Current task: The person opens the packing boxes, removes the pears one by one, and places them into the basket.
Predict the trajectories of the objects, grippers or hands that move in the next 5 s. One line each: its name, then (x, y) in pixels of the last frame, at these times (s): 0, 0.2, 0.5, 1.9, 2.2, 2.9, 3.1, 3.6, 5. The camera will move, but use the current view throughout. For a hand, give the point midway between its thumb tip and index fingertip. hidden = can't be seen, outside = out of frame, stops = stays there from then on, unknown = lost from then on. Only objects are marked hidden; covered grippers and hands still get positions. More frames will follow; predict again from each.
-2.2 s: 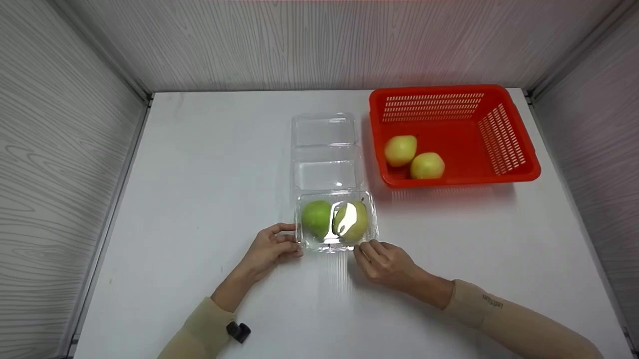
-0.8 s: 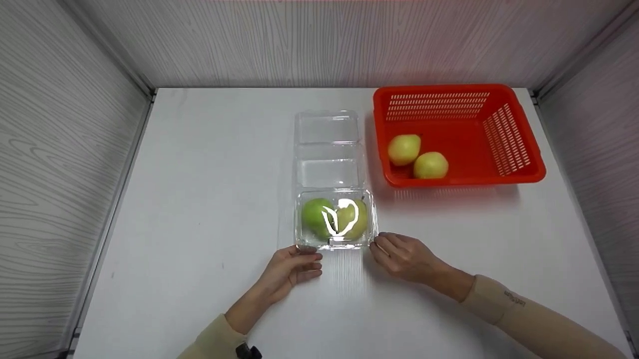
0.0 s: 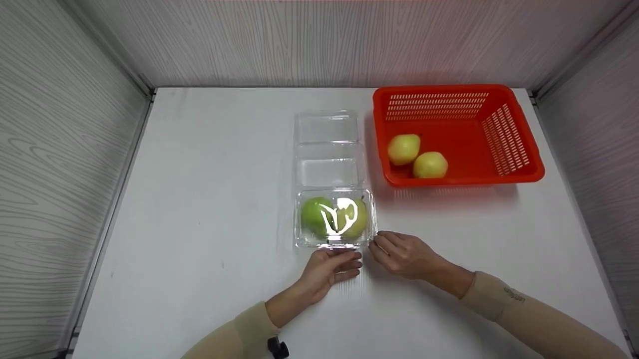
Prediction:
left hand: (351, 248) (355, 246) (357, 243) (355, 246) (346, 247) (313, 246) (301, 244) (283, 225) (285, 195)
right hand: (367, 239) (367, 239) (368, 238) (370, 230) (369, 228) (370, 224) (372, 222) (373, 214) (371, 189)

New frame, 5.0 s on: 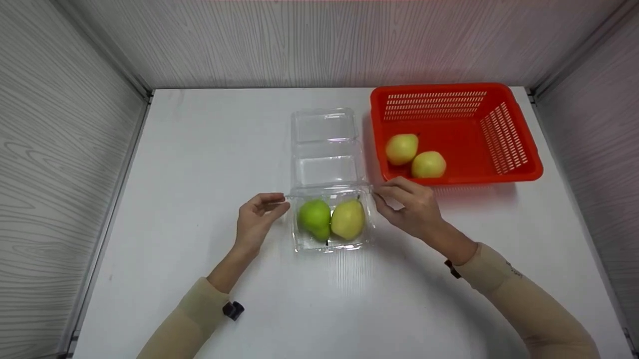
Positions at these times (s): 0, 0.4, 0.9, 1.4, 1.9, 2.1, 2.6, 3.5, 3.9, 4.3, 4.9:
left hand: (283, 197) (285, 187) (288, 186) (285, 174) (283, 166) (283, 163) (281, 158) (284, 150) stops
right hand: (369, 190) (371, 184) (375, 179) (380, 193) (374, 203) (370, 206) (365, 215) (362, 231) (369, 217) (365, 212) (348, 216)

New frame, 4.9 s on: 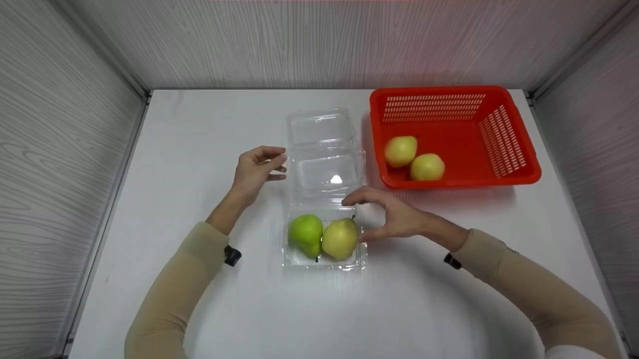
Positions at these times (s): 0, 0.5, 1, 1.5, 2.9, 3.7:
yellow pear: (339, 238) (339, 238) (340, 239) (341, 241) (358, 213) (387, 169)
right hand: (347, 218) (336, 227) (330, 237) (331, 244) (349, 209) (380, 163)

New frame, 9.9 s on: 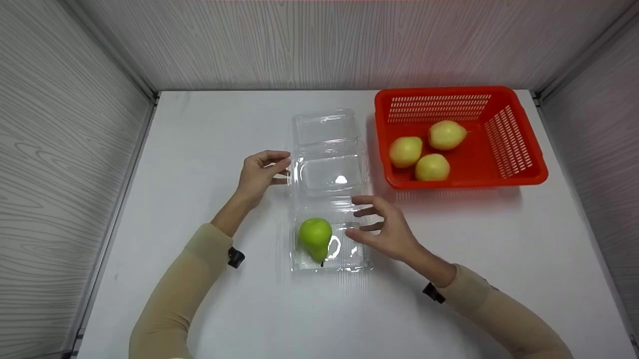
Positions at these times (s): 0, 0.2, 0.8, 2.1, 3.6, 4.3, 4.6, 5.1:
green pear: (316, 237) (316, 237) (316, 237) (313, 236) (330, 220) (352, 197) (367, 184) (397, 156)
right hand: (344, 211) (334, 218) (320, 225) (307, 229) (329, 211) (352, 188) (367, 174) (396, 145)

